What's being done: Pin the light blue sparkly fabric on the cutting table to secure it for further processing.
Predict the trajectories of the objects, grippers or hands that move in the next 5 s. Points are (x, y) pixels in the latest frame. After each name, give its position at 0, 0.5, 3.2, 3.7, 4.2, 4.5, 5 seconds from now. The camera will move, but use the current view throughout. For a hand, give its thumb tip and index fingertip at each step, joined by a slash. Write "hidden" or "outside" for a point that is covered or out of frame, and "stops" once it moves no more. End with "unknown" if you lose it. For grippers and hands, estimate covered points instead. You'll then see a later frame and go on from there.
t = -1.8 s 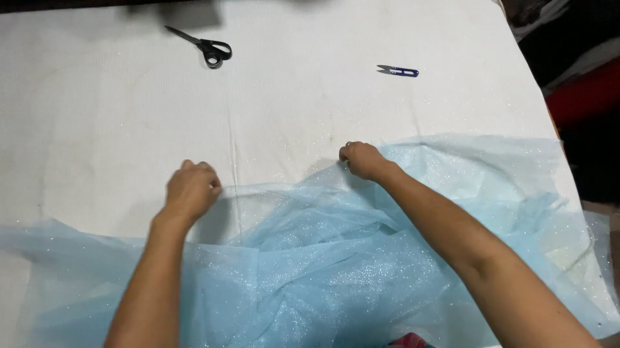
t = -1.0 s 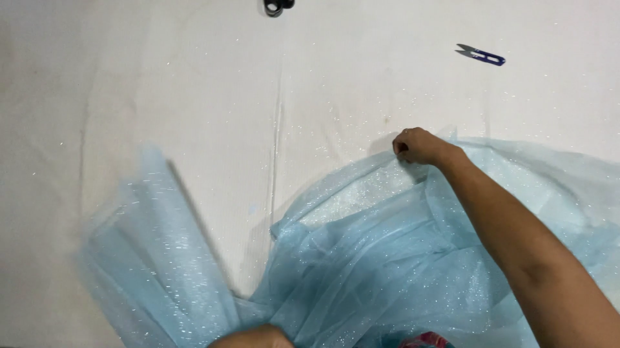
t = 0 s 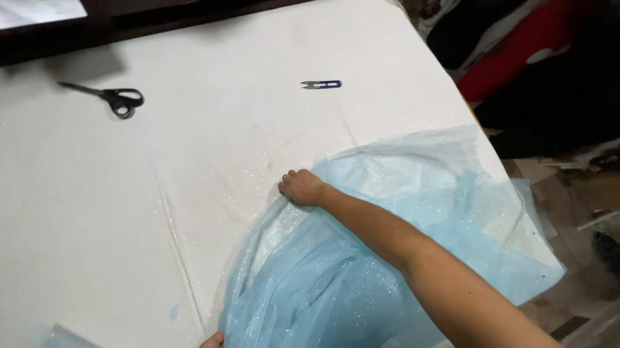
light blue sparkly fabric: (358, 266) (351, 260) (301, 308) outside (306, 347) outside (315, 332)
right hand: (292, 195)/(287, 190) (319, 167)/(316, 164) (437, 205)/(427, 209) (492, 187)/(491, 178) outside outside outside

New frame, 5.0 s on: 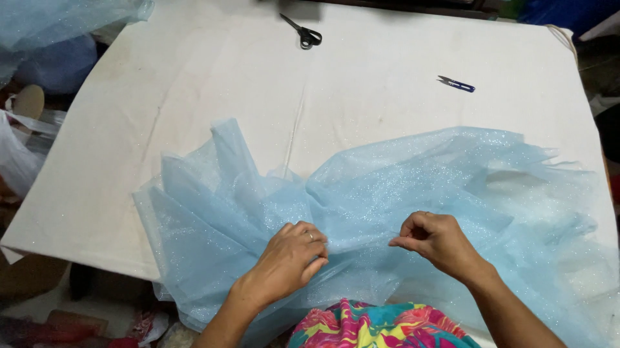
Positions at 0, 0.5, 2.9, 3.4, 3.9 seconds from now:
light blue sparkly fabric: (358, 222) (366, 210) (408, 180) (379, 184) (361, 203)
left hand: (325, 262)/(321, 261) (342, 226)/(349, 218) (339, 212)/(334, 192) (301, 129)/(315, 110) (337, 142)/(336, 136)
right hand: (393, 244)/(405, 242) (384, 220)/(379, 215) (573, 116)/(572, 113) unknown

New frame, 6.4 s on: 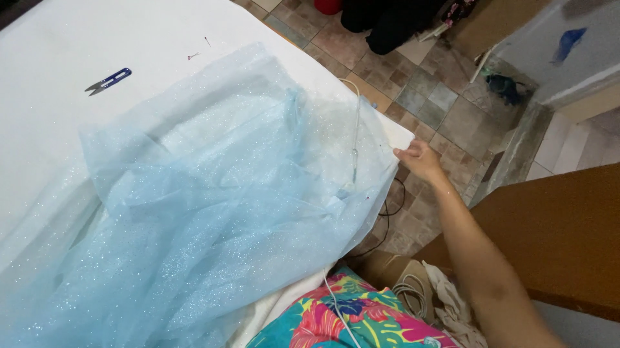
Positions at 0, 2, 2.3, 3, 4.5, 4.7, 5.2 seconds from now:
light blue sparkly fabric: (174, 227) (243, 180) (243, 180) (206, 210) (173, 234) (172, 231) (166, 235)
right hand: (395, 151)/(411, 146) (218, 45)/(220, 38) (219, 50)/(221, 44) (350, 80)/(341, 83) (387, 179)/(388, 177) (395, 177)/(398, 178) (397, 182)/(399, 183)

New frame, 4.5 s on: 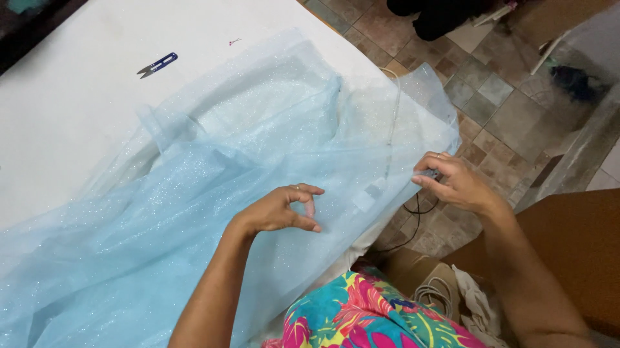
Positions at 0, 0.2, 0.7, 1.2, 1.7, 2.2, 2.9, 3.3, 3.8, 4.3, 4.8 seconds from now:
light blue sparkly fabric: (203, 213) (202, 211) (197, 214) (193, 212) (207, 202) (208, 200) (208, 203) (208, 204) (208, 207) (212, 204) (219, 188)
left hand: (318, 232)/(311, 220) (314, 236)/(307, 226) (285, 237)/(274, 238) (288, 227)/(274, 236) (290, 224)/(296, 213) (308, 236)/(309, 227) (307, 242)/(307, 218) (307, 250)/(309, 222) (306, 240)/(305, 233) (300, 223)/(299, 225) (296, 225)/(291, 229)
right hand: (416, 180)/(417, 178) (424, 179)/(427, 180) (426, 184)/(428, 186) (427, 184)/(429, 185) (423, 183)/(430, 185) (421, 184)/(428, 185) (420, 184)/(426, 185) (420, 184)/(427, 184) (421, 185)/(427, 185) (424, 184)/(431, 184) (425, 182)/(424, 184)

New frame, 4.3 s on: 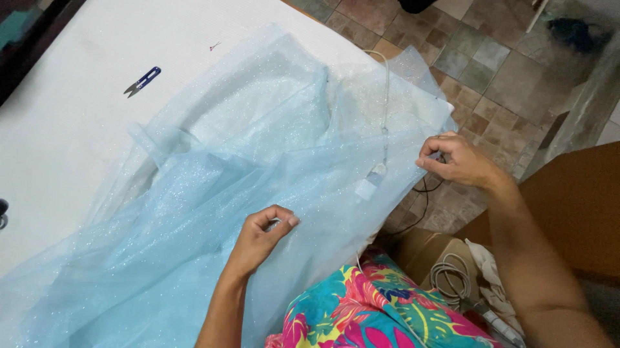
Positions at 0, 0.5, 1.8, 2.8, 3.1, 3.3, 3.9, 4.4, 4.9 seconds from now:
light blue sparkly fabric: (213, 213) (218, 195) (215, 196) (205, 219) stops
right hand: (419, 164)/(426, 162) (419, 162)/(419, 163) (413, 157)/(413, 159) (323, 207)/(321, 202) (316, 214)/(316, 210) (316, 216)/(316, 211) (315, 208)/(313, 208) (313, 214)/(311, 213) (312, 214)/(310, 212)

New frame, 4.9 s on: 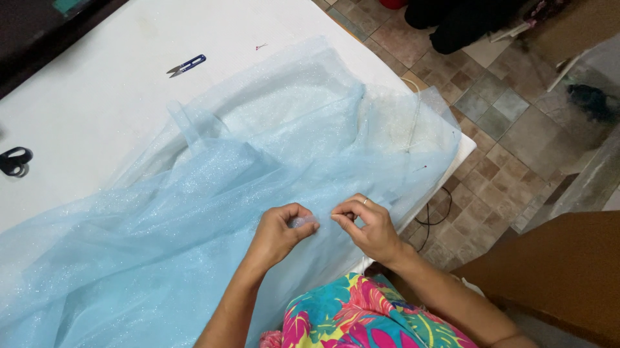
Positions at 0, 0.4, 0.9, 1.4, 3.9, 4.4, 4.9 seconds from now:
light blue sparkly fabric: (218, 208) (218, 207) (219, 206) (217, 206) (265, 170) (265, 170) (222, 224)
right hand: (335, 214)/(334, 212) (325, 223)/(327, 220) (325, 226)/(329, 224) (326, 221)/(328, 220) (270, 54)/(264, 51) (266, 50)/(265, 49) (286, 20)/(288, 15)

